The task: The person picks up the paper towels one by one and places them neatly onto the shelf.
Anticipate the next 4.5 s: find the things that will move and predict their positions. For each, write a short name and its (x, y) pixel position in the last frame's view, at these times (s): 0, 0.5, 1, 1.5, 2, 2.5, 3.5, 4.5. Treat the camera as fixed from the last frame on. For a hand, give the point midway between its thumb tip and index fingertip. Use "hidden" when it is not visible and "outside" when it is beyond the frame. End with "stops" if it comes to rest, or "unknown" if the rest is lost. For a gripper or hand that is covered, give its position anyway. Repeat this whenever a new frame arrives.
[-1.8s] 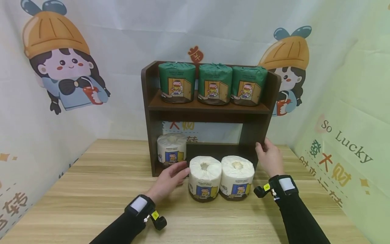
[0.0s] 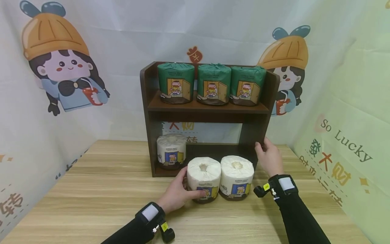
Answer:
white-wrapped paper roll: (204, 180) (203, 179) (201, 173) (202, 163) (201, 163) (201, 161) (199, 152) (199, 151)
left hand: (194, 174) (194, 173) (192, 167) (194, 158) (193, 160) (192, 163) (200, 163) (216, 164)

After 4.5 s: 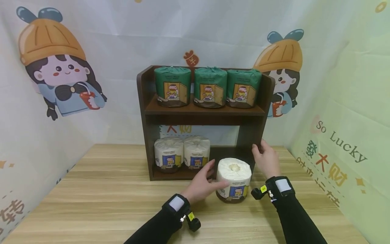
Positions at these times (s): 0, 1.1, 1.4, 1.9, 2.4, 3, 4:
white-wrapped paper roll: (233, 180) (234, 180) (233, 180) (235, 180) (231, 169) (229, 167) (227, 161)
left hand: (214, 166) (222, 173) (222, 173) (223, 173) (220, 165) (217, 164) (222, 171)

